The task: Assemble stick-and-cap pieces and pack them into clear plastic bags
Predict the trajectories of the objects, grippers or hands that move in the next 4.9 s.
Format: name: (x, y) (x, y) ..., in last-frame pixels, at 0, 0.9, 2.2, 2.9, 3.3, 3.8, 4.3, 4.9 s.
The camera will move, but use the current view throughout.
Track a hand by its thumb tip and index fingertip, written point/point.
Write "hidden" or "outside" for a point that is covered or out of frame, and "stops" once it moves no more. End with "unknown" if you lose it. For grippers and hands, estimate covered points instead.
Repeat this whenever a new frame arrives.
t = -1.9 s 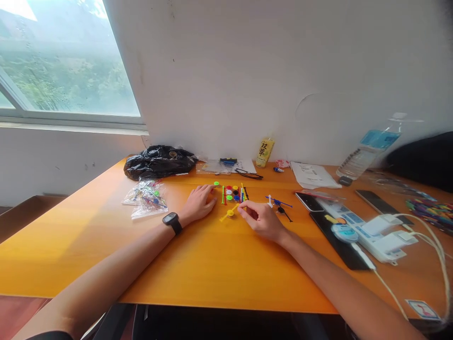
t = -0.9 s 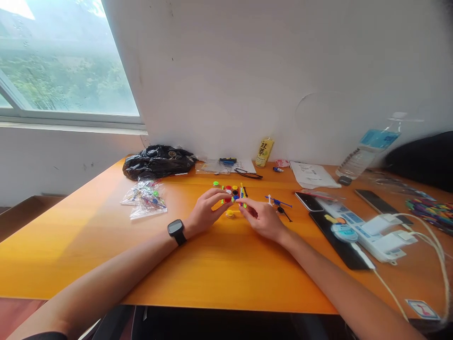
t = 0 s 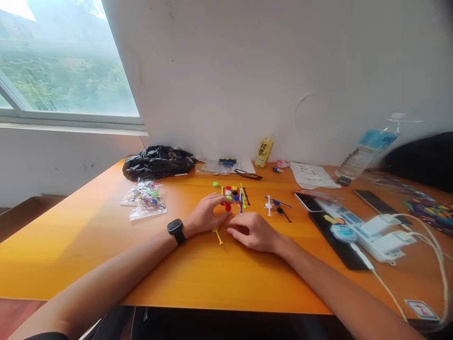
yellow stick-and-cap piece: (216, 230) hidden hidden (281, 212) stops
red cap: (228, 207) (223, 213) (225, 218) stops
red stick: hidden hidden hidden hidden (221, 194) (220, 202) (229, 215) (227, 217)
left hand: (232, 212)/(234, 209) (224, 193)/(231, 218) (224, 204)/(229, 196) (217, 201)/(220, 205) (220, 193)/(221, 195) (227, 198)/(224, 193) (228, 219)/(228, 219) (229, 223)/(229, 220)
right hand: (230, 230)/(228, 232) (227, 252)/(242, 248) (247, 208)/(256, 215) (244, 213)/(254, 220) stops

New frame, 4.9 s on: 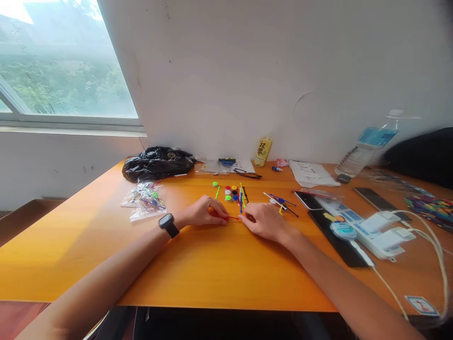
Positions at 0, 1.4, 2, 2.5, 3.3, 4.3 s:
green stick: (217, 193) (217, 193) (217, 192) (207, 185) (211, 182) (210, 187)
left hand: (228, 223)/(229, 220) (211, 186)/(215, 189) (214, 198)/(217, 199) (206, 189)/(209, 187) (204, 190)/(209, 189) (200, 193)/(208, 192)
right hand: (242, 215)/(252, 222) (236, 208)/(231, 217) (238, 203)/(237, 213) (238, 205)/(238, 214) (237, 206)/(237, 215) (236, 208)/(236, 217)

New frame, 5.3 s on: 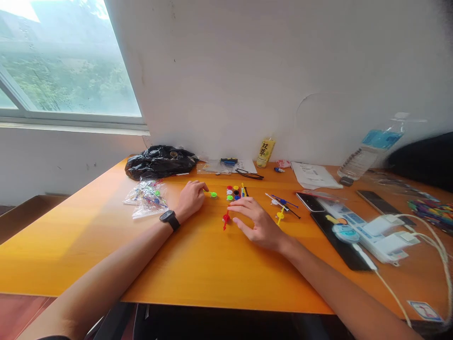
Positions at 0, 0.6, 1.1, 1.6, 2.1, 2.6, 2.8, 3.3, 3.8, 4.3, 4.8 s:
red cap: (226, 218) (251, 227) (262, 220) (274, 211) stops
red stick: (226, 220) (249, 225) (261, 217) (274, 208) stops
green cap: (214, 195) (215, 194) (214, 197) (230, 218) (231, 221) (232, 222) (232, 223) (232, 224) (232, 222) (229, 221) (228, 219)
green stick: (208, 194) (210, 195) (212, 199) (220, 217) (232, 239) (232, 244) (231, 238) (232, 216) stops
left hand: (200, 191)/(208, 193) (214, 195)/(217, 189) (218, 199)/(220, 198) (232, 221)/(236, 217) (226, 228)/(226, 222) (231, 245)/(232, 239) (229, 237)/(230, 236) (237, 222)/(233, 219) (235, 223)/(231, 222) (234, 219)/(229, 219) (229, 216)/(230, 219)
right hand: (236, 219)/(227, 211) (246, 224)/(252, 231) (260, 208)/(266, 211) (240, 217)/(239, 218) (236, 225)/(231, 223) (237, 225)/(233, 225) (237, 226)/(232, 225) (236, 217)/(238, 222) stops

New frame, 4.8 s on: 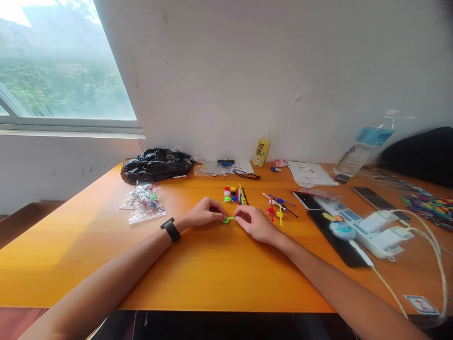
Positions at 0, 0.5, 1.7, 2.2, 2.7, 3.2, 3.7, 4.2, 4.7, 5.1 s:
yellow stick-and-cap piece: (280, 214) (280, 214) (280, 214) hidden hidden hidden (236, 221) (242, 226) (248, 231) (247, 226)
red cap: (271, 212) (271, 212) (271, 212) hidden hidden hidden (239, 240) (240, 240) stops
red stick: (271, 210) (271, 210) (271, 210) hidden hidden hidden (236, 245) (243, 238) stops
green cap: (226, 221) (225, 222) (225, 220) (225, 220) (225, 220) (225, 220) (234, 217) hidden hidden hidden
white stick-and-cap piece: (272, 201) (272, 201) (272, 201) (268, 200) (260, 206) (230, 214) (218, 239) (220, 240) (237, 241) (233, 236)
blue stick-and-cap piece: (280, 201) (280, 201) (280, 201) hidden hidden hidden (230, 230) (230, 230) hidden hidden
black stick-and-cap piece: (285, 208) (285, 208) (285, 208) hidden hidden hidden (242, 226) (243, 227) (241, 228) (238, 227)
left hand: (227, 218)/(227, 221) (227, 222)/(228, 213) (210, 186)/(220, 198) (215, 188)/(224, 202) (220, 193)/(224, 206) (217, 190)/(225, 205) (232, 216)/(235, 216) (233, 264)/(246, 223) (245, 236)/(240, 226) (246, 242)/(239, 226)
right hand: (235, 219)/(235, 222) (235, 220)/(234, 224) (235, 213)/(239, 219) (265, 201)/(271, 192) (274, 214)/(269, 211) (240, 218)/(238, 220) (232, 228)/(237, 221) (261, 253)/(266, 232) (243, 253)/(239, 226) (246, 251)/(236, 220)

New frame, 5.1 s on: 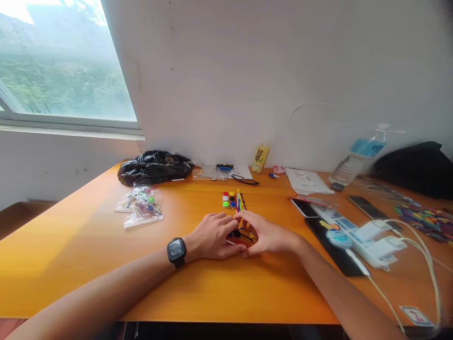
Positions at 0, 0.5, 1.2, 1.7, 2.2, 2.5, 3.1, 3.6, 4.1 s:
yellow stick-and-cap piece: (246, 233) (251, 237) (253, 226) (249, 232) stops
clear plastic bag: (207, 173) (207, 173) (207, 173) (207, 173) (207, 174) (216, 174) (218, 186) (211, 182) (215, 182)
left hand: (245, 249)/(238, 232) (245, 251)/(240, 239) (245, 252)/(242, 242) (244, 246)/(245, 224) (202, 191)/(201, 191) (204, 180)/(204, 180) (207, 180)/(211, 169) (218, 178)/(234, 184) (221, 189)/(232, 178)
right hand: (244, 259)/(234, 226) (258, 246)/(252, 231) (253, 221)/(247, 218) (249, 226)/(245, 226) (248, 213)/(246, 216) (253, 194)/(250, 193) (238, 178)/(241, 175) (225, 179)/(227, 178) (228, 196)/(225, 187)

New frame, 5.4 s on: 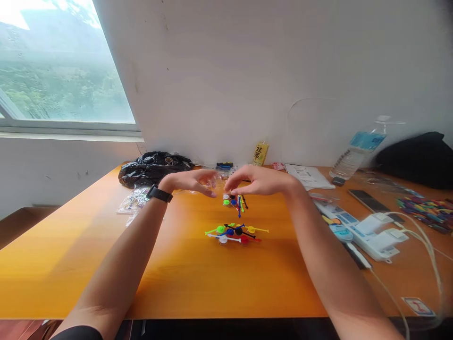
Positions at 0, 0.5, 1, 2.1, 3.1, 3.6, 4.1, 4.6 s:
green cap: (221, 230) (221, 230) (221, 230) (221, 230) (220, 228) (219, 205) (238, 165) (212, 189)
green stick: (218, 230) (218, 230) (218, 230) (218, 230) (219, 227) (218, 207) (236, 166) (210, 190)
black stick-and-cap piece: (239, 230) (239, 231) (237, 224) (214, 178) (195, 187) (191, 186) (197, 189) (203, 191)
left hand: (217, 196)/(222, 188) (212, 201)/(221, 176) (212, 200)/(221, 176) (223, 179)/(232, 168) (216, 181)/(221, 167) (214, 180)/(218, 167) (217, 181)/(224, 169) (222, 179)/(231, 170)
right hand: (233, 196)/(226, 194) (230, 237)/(232, 224) (231, 221)/(232, 218) (226, 167)/(226, 169) (230, 222)/(229, 217) (231, 204)/(229, 204) (246, 162)/(249, 166) (226, 166)/(222, 172)

